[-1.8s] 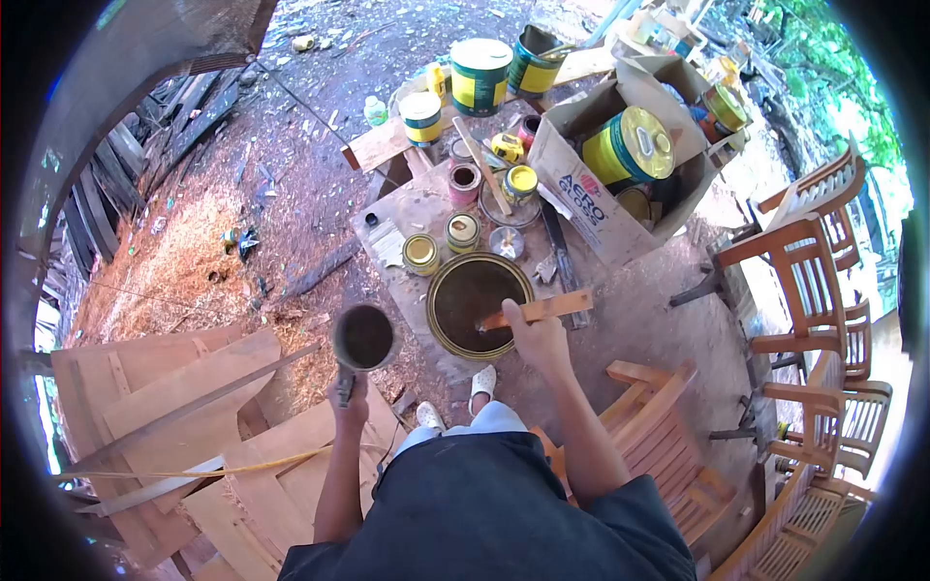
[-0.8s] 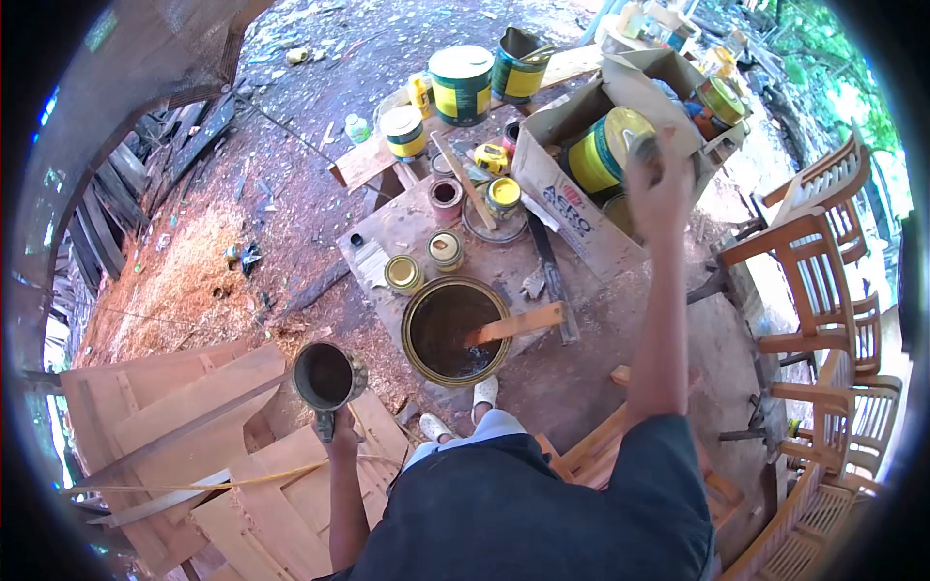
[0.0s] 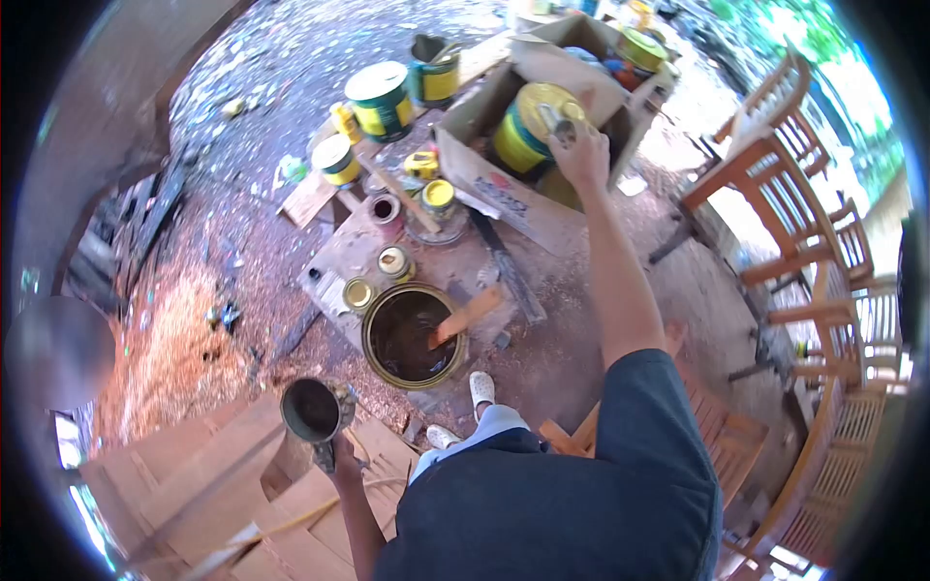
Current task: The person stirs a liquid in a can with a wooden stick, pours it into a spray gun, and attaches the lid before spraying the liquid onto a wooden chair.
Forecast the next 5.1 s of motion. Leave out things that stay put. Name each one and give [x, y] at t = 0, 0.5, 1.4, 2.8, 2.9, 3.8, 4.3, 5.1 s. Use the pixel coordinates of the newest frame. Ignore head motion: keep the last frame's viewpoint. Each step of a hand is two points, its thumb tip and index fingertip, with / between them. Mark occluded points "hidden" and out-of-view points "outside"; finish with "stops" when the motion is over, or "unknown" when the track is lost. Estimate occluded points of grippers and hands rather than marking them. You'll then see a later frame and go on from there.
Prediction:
metal spray gun with cup: [315, 417] [407, 433] [559, 561] outside outside outside outside hidden
round spray cup lid: [564, 132] [568, 382] outside hidden hidden hidden hidden hidden
yellow air hose: [298, 520] [298, 520] [298, 520] outside outside outside outside outside
left hand: [337, 430]/[341, 440] [392, 457]/[390, 465] outside/[513, 580] outside outside outside outside unknown
right hand: [556, 136]/[573, 121] [626, 357]/[562, 326] outside unknown

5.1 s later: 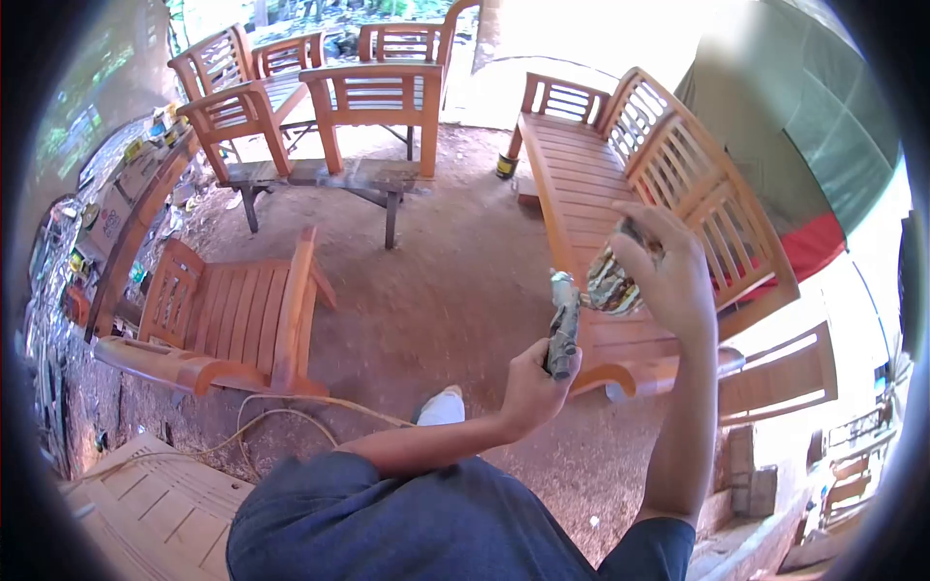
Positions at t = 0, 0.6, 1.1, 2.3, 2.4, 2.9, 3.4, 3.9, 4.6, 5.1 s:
metal spray gun with cup: [578, 302] [614, 88] [667, 43] [644, 33] [633, 35] [589, 44] [568, 21] [550, 15] [507, 46] [500, 57]
round spray cup lid: [639, 243] [641, 44] hidden hidden hidden [595, 24] [575, 5] outside [498, 32] [484, 44]
yellow air hose: [341, 404] [428, 132] [559, 126] [559, 92] [564, 83] [541, 76] [530, 51] [526, 52] [527, 62] [528, 71]
left hand: [579, 351]/[566, 358] [623, 142]/[602, 111] [438, 332]/[431, 334] [482, 211]/[479, 212] [484, 204]/[482, 206] [500, 111]/[499, 111] [553, 68]/[548, 68] [447, 184]/[444, 193] [483, 163]/[488, 171] [485, 166]/[489, 175]
right hand: [639, 235]/[642, 207] [606, 107]/[602, 107] [664, 53]/[654, 65] [639, 39]/[632, 50] [637, 41]/[631, 50] [587, 48]/[586, 58] [566, 23]/[564, 30] [547, 18]/[547, 24] [510, 51]/[513, 56] [510, 59]/[508, 62]

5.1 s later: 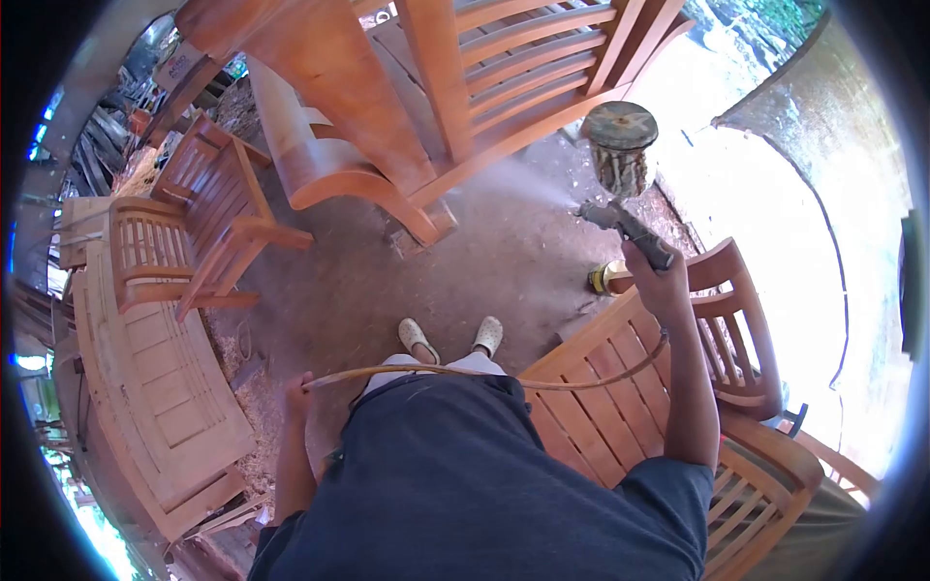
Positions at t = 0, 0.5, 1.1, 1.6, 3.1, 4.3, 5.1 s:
metal spray gun with cup: [619, 208] [561, 222] [717, 169] [714, 137] [747, 148] [744, 124] [816, 186]
round spray cup lid: [619, 125] [544, 156] [742, 116] [730, 64] [777, 86] outside hidden
yellow air hose: [509, 381] [498, 377] [539, 352] [535, 376] [517, 361] [456, 442] [432, 403]
left hand: [310, 376]/[307, 385] [307, 389]/[306, 391] [315, 382]/[312, 391] [312, 385]/[310, 395] [293, 365]/[291, 379] [268, 362]/[265, 379] [242, 345]/[242, 363]
right hand: [626, 246]/[625, 238] [579, 249]/[581, 246] [706, 177]/[700, 186] [703, 156]/[702, 179] [730, 170]/[724, 185] [745, 171]/[744, 247] [779, 217]/[759, 245]

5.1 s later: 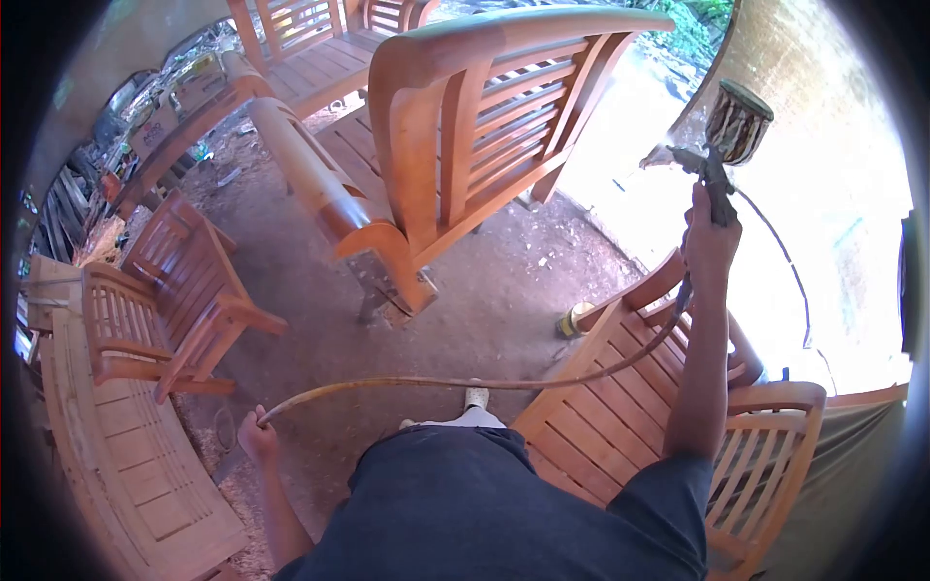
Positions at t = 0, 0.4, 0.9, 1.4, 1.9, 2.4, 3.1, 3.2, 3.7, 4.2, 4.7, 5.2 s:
metal spray gun with cup: [713, 163] [662, 245] [703, 139] [738, 132] [694, 224] [706, 178] [731, 154] [724, 159] [643, 273] [713, 171] [746, 142] [744, 212]
round spray cup lid: [745, 100] [707, 119] [719, 60] [762, 82] [754, 136] [752, 105] [772, 125] [768, 128] [733, 208] [761, 139] [787, 126] [809, 158]
yellow air hose: [509, 385] [483, 453] [537, 397] [536, 350] [478, 437] [509, 410] [518, 315] [509, 336] [452, 427] [508, 350] [545, 283] [484, 405]
left hand: [259, 407]/[260, 426] [252, 412]/[252, 431] [274, 416]/[273, 437] [271, 406]/[272, 426] [239, 412]/[240, 433] [257, 420]/[257, 440] [258, 404]/[262, 425] [251, 407]/[255, 427] [232, 420]/[234, 440] [262, 418]/[265, 440] [272, 401]/[275, 424] [227, 403]/[232, 424]
right hand: [698, 187]/[692, 208] [676, 293]/[669, 320] [707, 169]/[710, 208] [720, 142]/[717, 163] [690, 268]/[681, 289] [703, 216]/[696, 244] [712, 159]/[704, 172] [703, 175]/[695, 183] [646, 316]/[638, 285] [697, 193]/[687, 202] [728, 142]/[717, 154] [717, 238]/[706, 250]

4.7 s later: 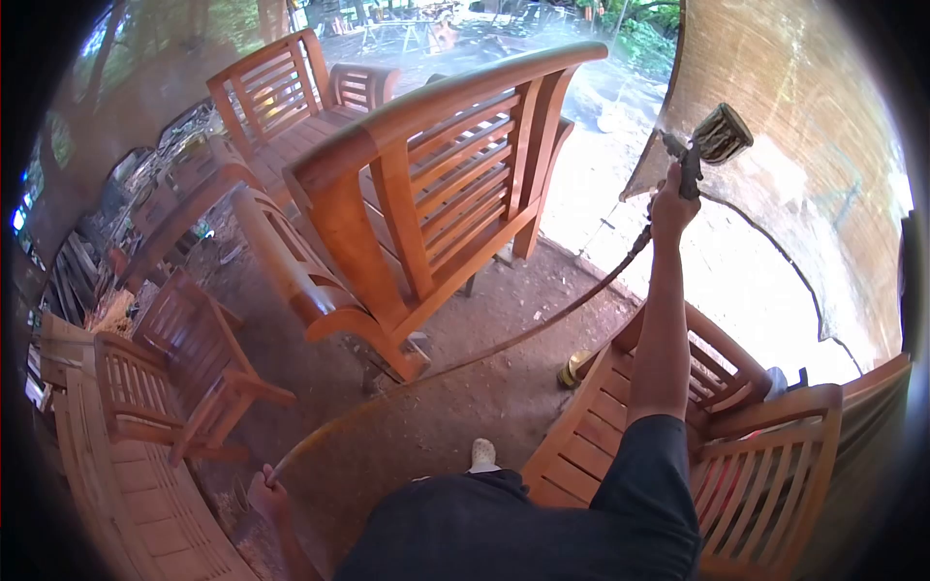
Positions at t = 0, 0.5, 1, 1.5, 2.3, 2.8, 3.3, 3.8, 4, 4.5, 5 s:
metal spray gun with cup: [693, 157] [672, 247] [636, 397] outside [721, 35] [698, 114] [665, 221] [572, 307] [525, 313] [496, 282] [558, 208]
round spray cup lid: [735, 123] [743, 158] hidden outside outside [693, 56] [695, 163] [592, 244] [530, 248] [492, 228] [575, 200]
yellow air hose: [480, 356] [424, 472] [426, 575] [511, 539] [590, 310] [580, 369] [514, 406] [453, 456] [443, 476] [440, 478] [476, 418]
left hand: [264, 466]/[268, 486] [226, 466]/[231, 484] [234, 465]/[238, 482] [265, 467]/[268, 488] [322, 443]/[324, 463] [325, 447]/[322, 447] [317, 474]/[316, 483] [281, 464]/[279, 474] [269, 456]/[266, 469] [258, 474]/[255, 485] [276, 473]/[274, 483]
right hand: [673, 163]/[665, 179] [644, 285]/[635, 300] [692, 520]/[674, 471] outside/[748, 26] [708, 40]/[715, 58] [704, 130]/[699, 140] [667, 245]/[651, 250] [570, 329]/[563, 333] [527, 337]/[523, 339] [492, 299]/[498, 316] [550, 216]/[552, 230]

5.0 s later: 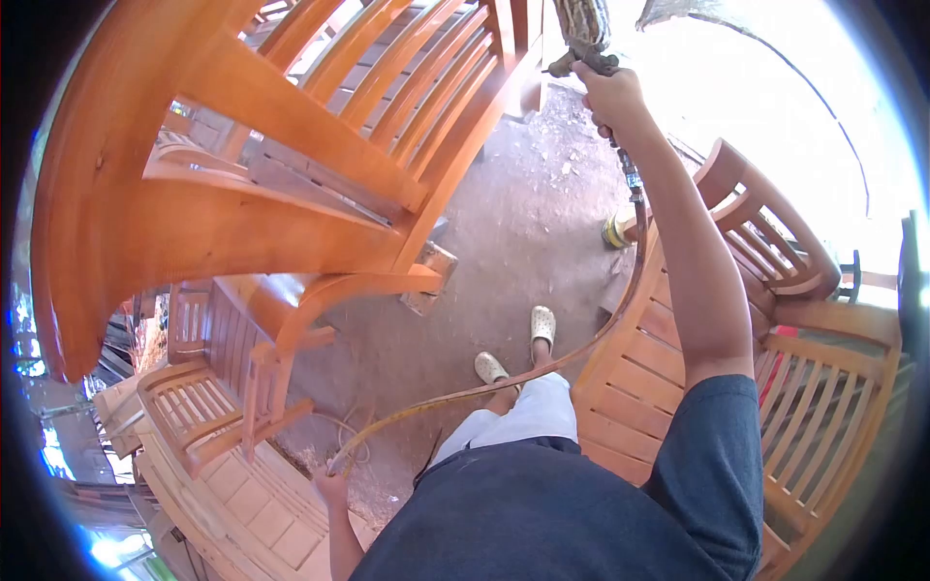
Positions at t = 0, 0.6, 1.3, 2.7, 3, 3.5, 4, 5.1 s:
metal spray gun with cup: [586, 52] [677, 43] [672, 42] [522, 148] [519, 69] [495, 49] [539, 193] [476, 403]
round spray cup lid: [614, 38] [715, 6] [736, 14] [485, 67] outside outside [485, 111] [517, 346]
yellow air hose: [523, 378] [512, 268] [485, 273] [514, 379] [506, 362] [507, 363] [519, 380] [397, 468]
left hand: [331, 461]/[334, 469] [342, 452]/[338, 459] [373, 464]/[366, 473] [405, 513]/[402, 515] [423, 528]/[421, 530] [432, 529]/[430, 531] [399, 493]/[396, 489] [310, 494]/[304, 496]
right hand: [575, 66]/[582, 87] [667, 55]/[656, 59] [657, 60]/[640, 59] [561, 172]/[565, 192] [605, 80]/[565, 118] [587, 65]/[530, 94] [571, 233]/[555, 201] [464, 429]/[462, 433]

